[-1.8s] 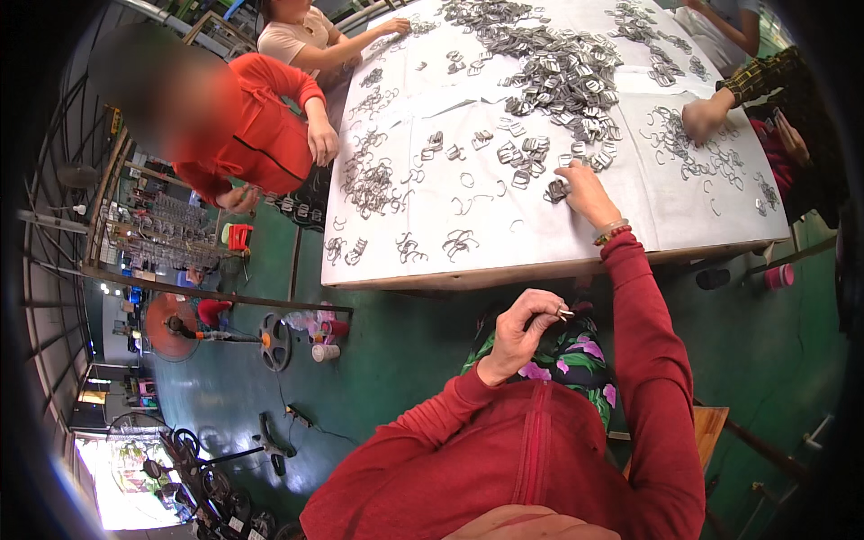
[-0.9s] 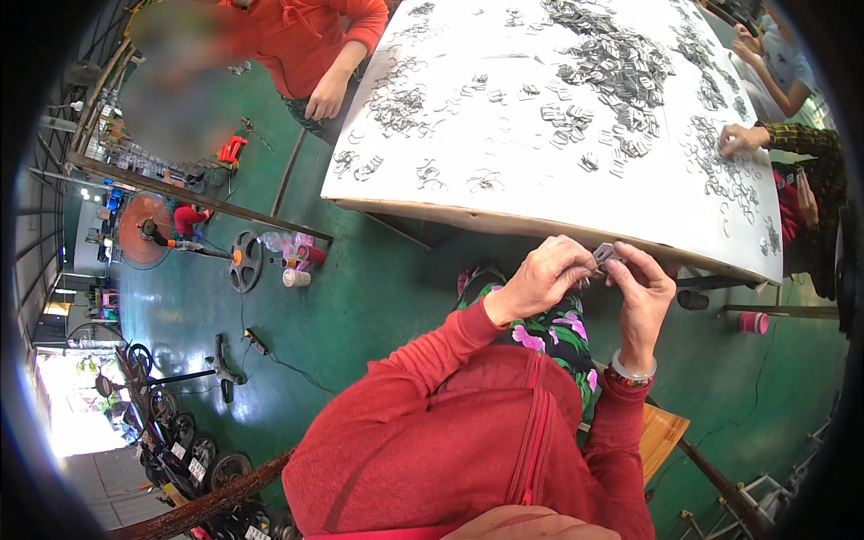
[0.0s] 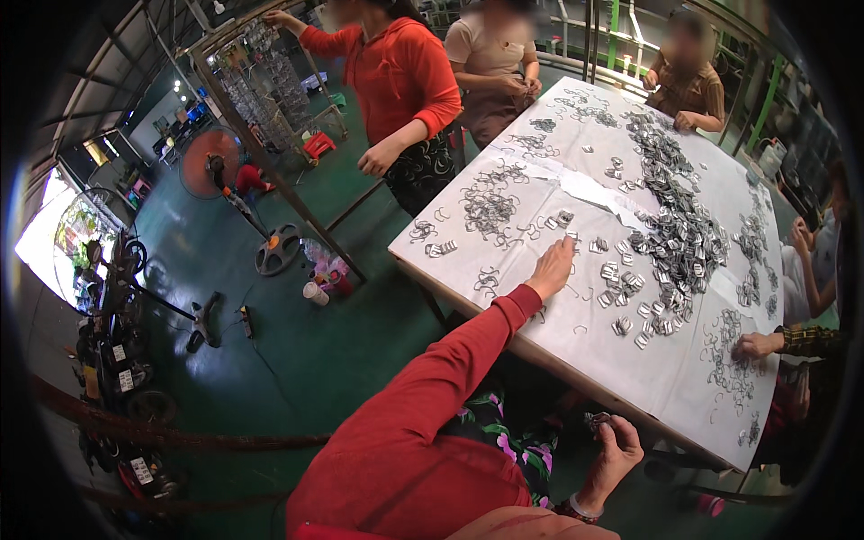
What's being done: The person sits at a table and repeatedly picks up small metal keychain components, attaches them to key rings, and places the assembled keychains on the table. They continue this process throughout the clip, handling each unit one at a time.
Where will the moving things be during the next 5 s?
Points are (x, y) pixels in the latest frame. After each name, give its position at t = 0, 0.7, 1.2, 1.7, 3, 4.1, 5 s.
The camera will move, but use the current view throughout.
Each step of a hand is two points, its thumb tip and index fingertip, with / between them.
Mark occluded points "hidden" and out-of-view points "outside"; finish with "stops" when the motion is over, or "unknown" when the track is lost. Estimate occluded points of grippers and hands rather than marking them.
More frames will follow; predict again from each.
chain of linked metal buckles and hooks: (595, 423) (592, 440) (598, 431) (589, 427) (602, 410) (602, 416) (588, 416)
small metal buckle: (641, 340) (641, 340) (641, 340) (645, 339) (616, 413) hidden hidden
left hand: (566, 259)/(571, 251) (588, 435)/(590, 429) (590, 430)/(594, 423) (579, 425)/(586, 420) (589, 402)/(600, 381) (594, 415)/(598, 410) (579, 420)/(582, 416)
right hand: (604, 426)/(613, 417) (593, 442)/(602, 437) (590, 437)/(597, 432) (642, 346)/(647, 329) (616, 421)/(628, 411) (602, 422)/(612, 414) (630, 324)/(633, 318)

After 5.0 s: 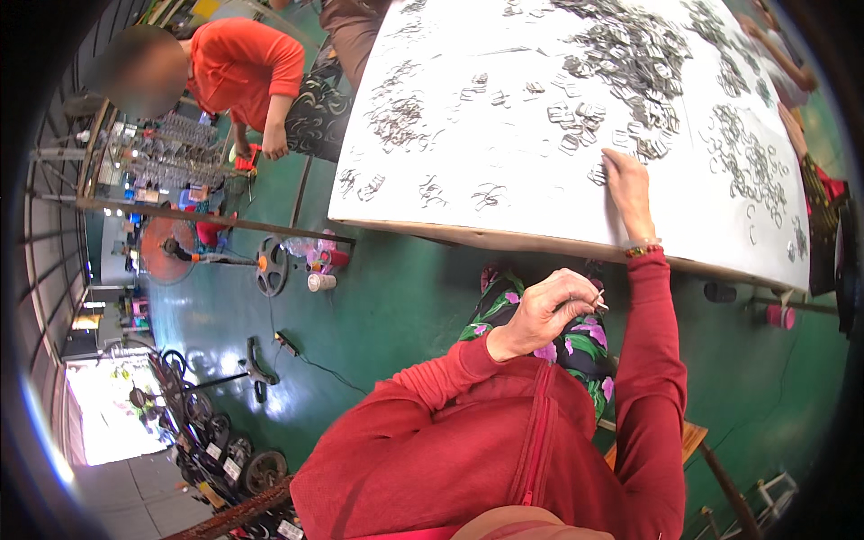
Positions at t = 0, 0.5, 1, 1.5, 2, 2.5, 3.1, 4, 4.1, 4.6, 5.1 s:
chain of linked metal buckles and hooks: (598, 300) (615, 286) (593, 285) (595, 279) (607, 289) (615, 289) (612, 294) (609, 291) (602, 287) (560, 279) (591, 295)
small metal buckle: (603, 162) (622, 271) hidden hidden hidden hidden hidden hidden hidden hidden hidden
small metal buckle: hidden (598, 174) (598, 174) (598, 174) (598, 174) (598, 174) (608, 168) (615, 283) (607, 279) hidden hidden
left hand: (591, 307)/(591, 303) (604, 294)/(607, 285) (568, 228)/(571, 209) (539, 145)/(538, 140) (601, 296)/(603, 285) (609, 299)/(607, 291) (599, 298)/(603, 293) (598, 300)/(597, 290) (592, 299)/(589, 286) (427, 137)/(427, 139) (429, 127)/(424, 121)
right hand: (606, 158)/(607, 150) (629, 280)/(632, 257) (614, 294)/(620, 279) (604, 294)/(607, 281) (616, 291)/(623, 276) (617, 299)/(623, 288) (604, 170)/(607, 143) (625, 287)/(631, 270) (617, 286)/(624, 268) (590, 294)/(594, 281) (606, 304)/(608, 292)

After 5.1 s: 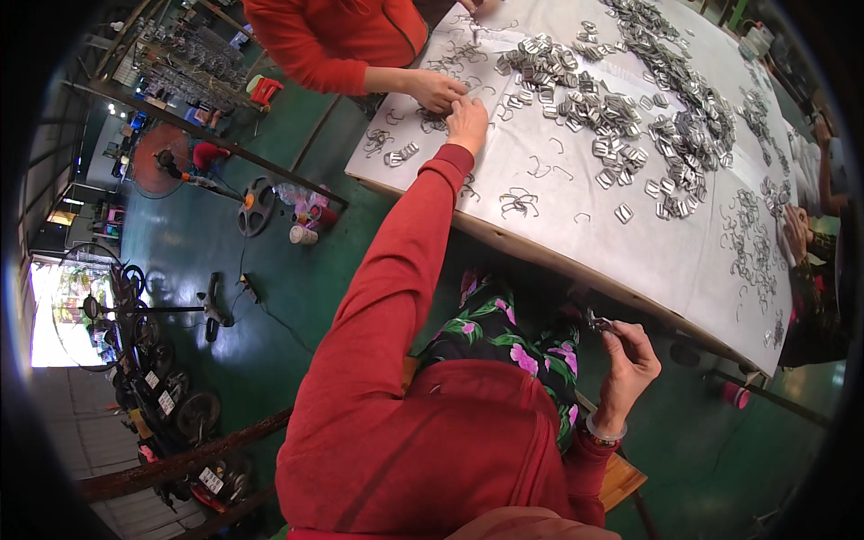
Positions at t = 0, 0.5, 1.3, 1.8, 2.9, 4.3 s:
chain of linked metal buckles and hooks: (595, 323) (562, 337) (586, 326) (559, 302) (584, 327) (595, 331)
small metal buckle: (622, 213) (622, 213) (622, 213) (622, 213) (622, 213) (632, 255)
left hand: (476, 114)/(473, 108) (468, 107)/(471, 102) (450, 111)/(448, 100) (458, 160)/(455, 156) (594, 292)/(596, 287) (585, 333)/(590, 326)
right hand: (606, 334)/(612, 324) (602, 349)/(611, 338) (602, 335)/(610, 324) (590, 325)/(597, 314) (604, 331)/(613, 321) (614, 252)/(623, 233)

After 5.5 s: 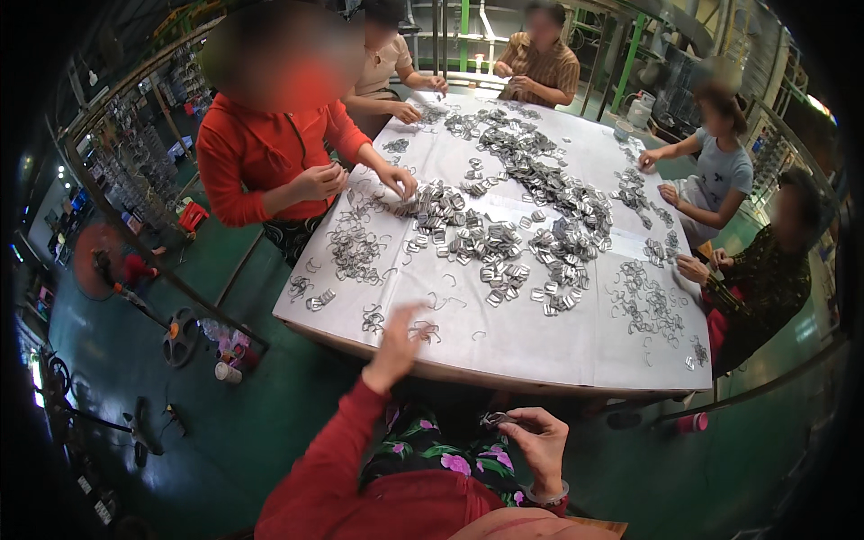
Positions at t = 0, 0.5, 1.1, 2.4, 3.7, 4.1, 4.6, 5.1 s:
chain of linked metal buckles and hooks: (494, 420) (477, 419) (482, 440) (474, 441) (460, 437) (461, 435) (456, 436) (468, 434)
left hand: (431, 328)/(426, 307) (401, 261)/(377, 245) (369, 275)/(371, 271) (412, 271)/(409, 270) (400, 273)/(395, 265) (404, 270)/(400, 263) (410, 275)/(405, 268) (388, 236)/(382, 235)
right hand: (503, 424)/(509, 412) (497, 423)/(500, 414) (515, 441)/(519, 433) (492, 447)/(494, 440) (474, 443)/(474, 437) (480, 435)/(483, 427) (488, 434)/(491, 427) (483, 443)/(484, 436)

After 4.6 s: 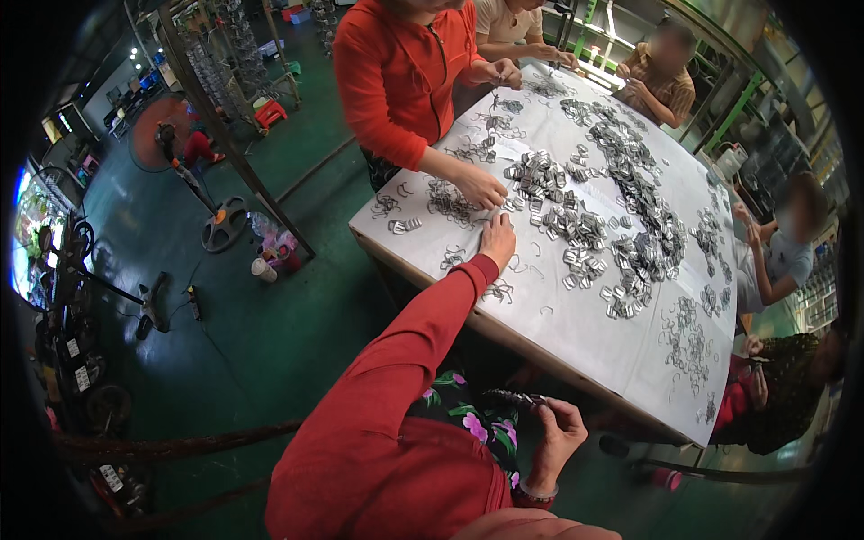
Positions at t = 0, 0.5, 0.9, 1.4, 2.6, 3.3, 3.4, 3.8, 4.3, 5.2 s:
chain of linked metal buckles and hooks: (513, 398) (527, 400) (534, 383) (528, 380) (560, 392) (553, 403) (555, 402) (565, 393) (572, 388) (549, 374)
small metal buckle: hidden hidden hidden hidden hidden (644, 302) (635, 302) (653, 320) (582, 381) hidden
left hand: (507, 235)/(504, 228) (506, 192)/(499, 189) (478, 145)/(476, 141) (480, 205)/(481, 202) (561, 386)/(567, 379) (542, 402)/(546, 401) (543, 405)/(548, 401) (556, 397)/(561, 390) (561, 392)/(564, 384) (458, 222)/(450, 220)
right hand: (542, 407)/(548, 401) (536, 413)/(541, 407) (547, 391)/(552, 384) (542, 396)/(548, 391) (562, 392)/(565, 388) (641, 299)/(647, 297) (633, 299)/(640, 301) (639, 316)/(650, 309) (585, 387)/(594, 378) (574, 385)/(585, 381)

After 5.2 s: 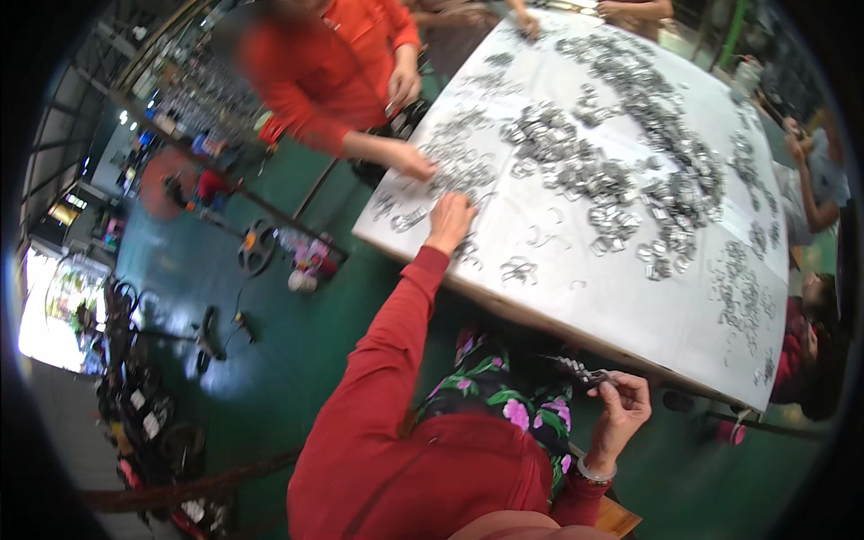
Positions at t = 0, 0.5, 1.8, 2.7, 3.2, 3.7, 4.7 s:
chain of linked metal buckles and hooks: (581, 371) (614, 379) (609, 369) (603, 372) (604, 385) (574, 368) (580, 382)
small metal buckle: hidden hidden (674, 272) (617, 365) (619, 375) (607, 371) hidden
left hand: (471, 207)/(463, 207) (505, 189)/(497, 199) (597, 368)/(599, 366) (589, 374)/(596, 369) (588, 392)/(592, 385) (456, 214)/(457, 214) (561, 290)/(562, 292)
right hand: (608, 382)/(619, 376) (638, 385)/(639, 382) (672, 275)/(674, 267) (621, 370)/(632, 361) (624, 385)/(634, 374) (613, 378)/(623, 368) (612, 382)/(613, 376)

